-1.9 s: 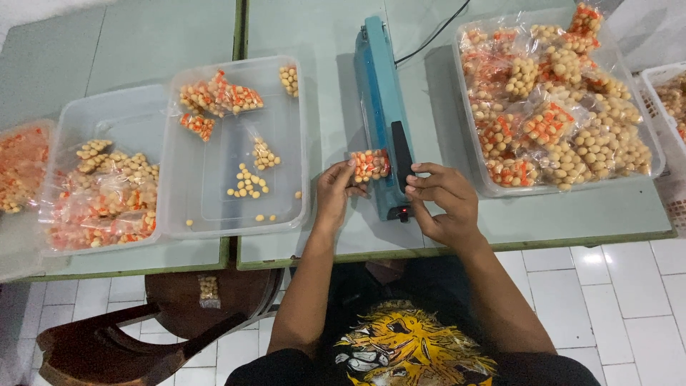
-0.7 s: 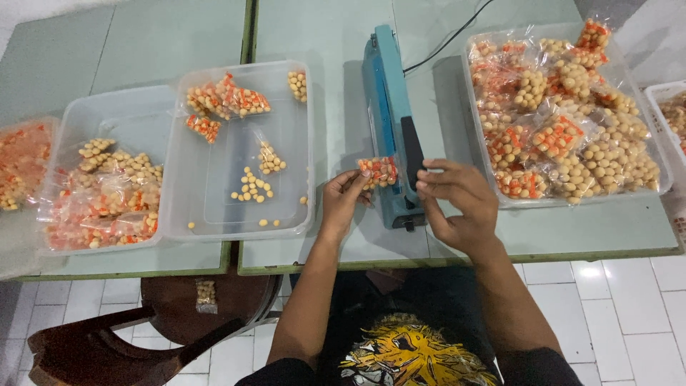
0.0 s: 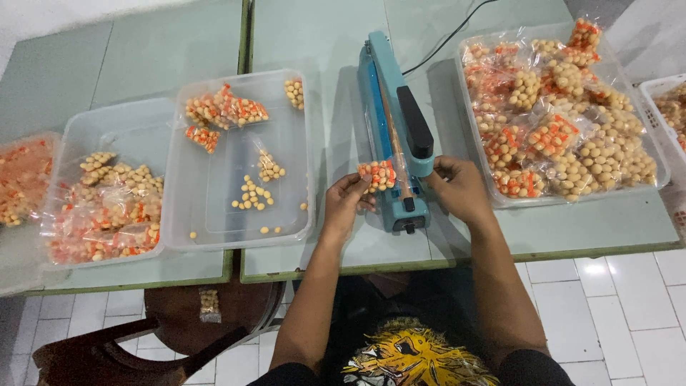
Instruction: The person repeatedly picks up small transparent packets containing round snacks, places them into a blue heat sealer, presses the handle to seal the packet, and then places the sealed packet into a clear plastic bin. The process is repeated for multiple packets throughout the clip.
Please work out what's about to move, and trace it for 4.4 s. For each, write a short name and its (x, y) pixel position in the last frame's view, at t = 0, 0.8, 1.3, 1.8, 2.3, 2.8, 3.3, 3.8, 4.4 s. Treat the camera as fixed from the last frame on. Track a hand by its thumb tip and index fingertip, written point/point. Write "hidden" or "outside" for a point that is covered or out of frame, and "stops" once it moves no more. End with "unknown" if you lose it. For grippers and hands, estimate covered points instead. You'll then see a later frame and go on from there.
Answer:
small clear packet of round snacks: (377, 176) (371, 173) (383, 209) (389, 214) (386, 220) (402, 239) (401, 224) (577, 76) (565, 91)
left hand: (371, 175)/(370, 179) (373, 168)/(371, 176) (384, 216)/(381, 210) (388, 223)/(387, 215) (386, 228)/(385, 218) (408, 247)/(402, 233) (404, 234)/(398, 219) (321, 222)/(313, 197) (258, 136)/(244, 141)
right hand: (422, 164)/(421, 165) (406, 167)/(405, 163) (409, 193)/(404, 190) (422, 203)/(416, 196) (420, 234)/(420, 236) (430, 218)/(427, 221) (436, 226)/(431, 221) (638, 77)/(630, 76) (604, 138)/(606, 137)

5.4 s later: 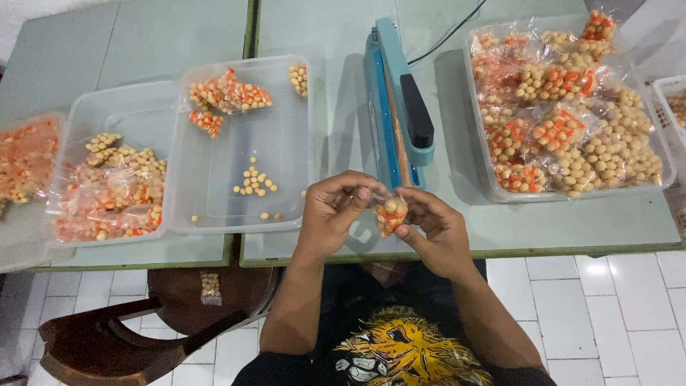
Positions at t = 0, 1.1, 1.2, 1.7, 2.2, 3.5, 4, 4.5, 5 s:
small clear packet of round snacks: (390, 214) (402, 220) (402, 224) (400, 220) (407, 216) (381, 183) (382, 170) stops
left hand: (370, 188)/(378, 185) (411, 232)/(406, 193) (409, 235)/(405, 194) (407, 229)/(405, 203) (391, 208)/(391, 206) (367, 162)/(362, 163) (369, 164)/(371, 164) (370, 160)/(366, 159) (370, 162)/(363, 161)
right hand: (394, 226)/(398, 189) (429, 215)/(424, 197) (435, 216)/(428, 213) (416, 223)/(417, 200) (432, 205)/(422, 199) (420, 171)/(416, 175) (421, 174)/(418, 179) (426, 167)/(428, 169) (423, 150)/(414, 135)

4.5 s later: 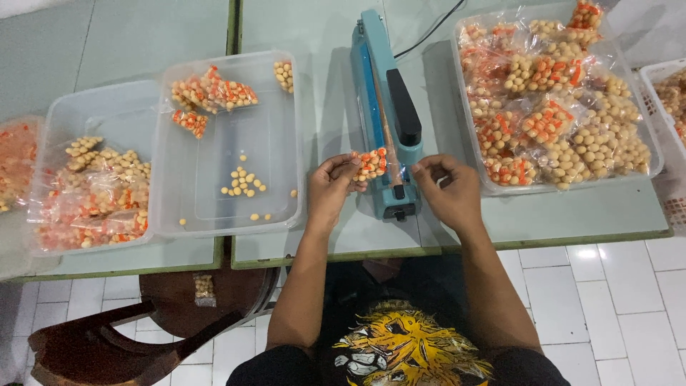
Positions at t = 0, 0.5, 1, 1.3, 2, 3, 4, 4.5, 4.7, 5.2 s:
blue heat sealer with black handle: (390, 98) (392, 101) (385, 114) (386, 115) (386, 116) (387, 116) (390, 100) stops
left hand: (359, 159)/(355, 158) (359, 160)/(353, 159) (360, 160)/(352, 157) (360, 158)/(352, 157) (360, 161)/(354, 159) (360, 160)/(354, 158) (358, 160)/(352, 158) (371, 160)/(365, 154) (371, 157)/(365, 154) (370, 174)/(362, 158)
right hand: (416, 165)/(418, 167) (410, 150)/(401, 136) (406, 186)/(398, 183) (406, 185)/(398, 184) (406, 186)/(400, 189) (407, 186)/(400, 189) (437, 135)/(435, 115) (405, 151)/(408, 146) (402, 146)/(401, 144) (404, 151)/(401, 151)

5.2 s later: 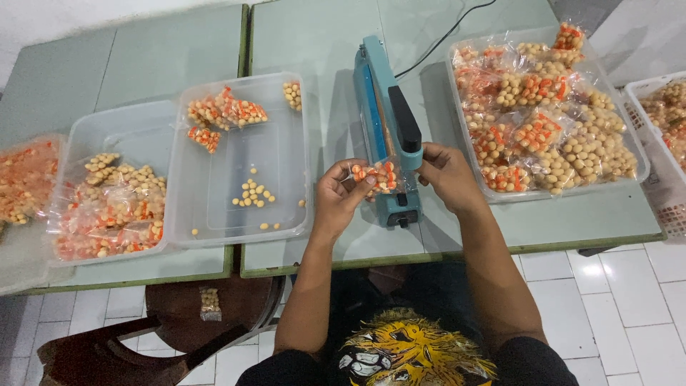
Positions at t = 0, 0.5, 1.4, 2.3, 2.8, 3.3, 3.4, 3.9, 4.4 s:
small clear packet of round snacks: (376, 178) (387, 188) (393, 199) (590, 124) (554, 102) stops
small clear packet of round snacks: (293, 94) (293, 94) (293, 94) (293, 94) (293, 94) (293, 94) (293, 95) (302, 104) (373, 202)
left hand: (375, 179)/(367, 165) (387, 197)/(377, 179) (395, 209)/(383, 191) (332, 191)/(325, 169) (265, 131)/(254, 121) (281, 81)/(282, 62) (282, 79)/(286, 75) (296, 89)/(288, 91) (383, 184)/(366, 170)
right hand: (406, 158)/(403, 159) (402, 166)/(404, 173) (423, 201)/(420, 201) (641, 106)/(629, 110) (547, 107)/(550, 99) (558, 142)/(558, 136) (554, 147)/(556, 145) (472, 174)/(472, 171) (381, 189)/(379, 175)

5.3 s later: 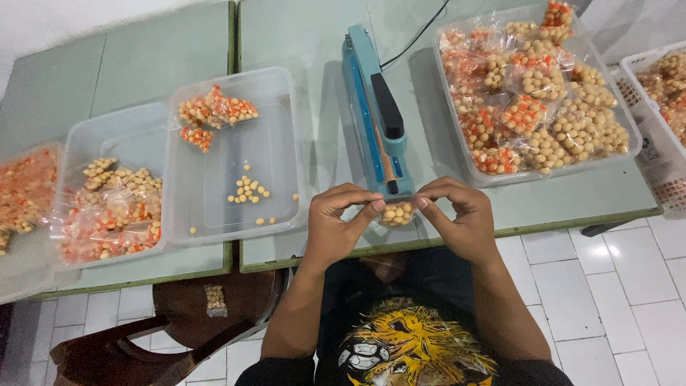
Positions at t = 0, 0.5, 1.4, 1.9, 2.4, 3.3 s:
small clear packet of round snacks: (397, 212) (388, 233) (369, 243) (361, 172) (360, 166) (362, 162)
left hand: (382, 200)/(382, 195) (384, 222)/(388, 217) (355, 234)/(366, 233) (355, 166)/(358, 165) (358, 156)/(352, 158) (357, 157)/(354, 154)
right hand: (418, 198)/(414, 196) (402, 225)/(393, 222) (396, 244)/(384, 247) (391, 161)/(383, 157) (400, 148)/(400, 135) (392, 177)/(388, 163)

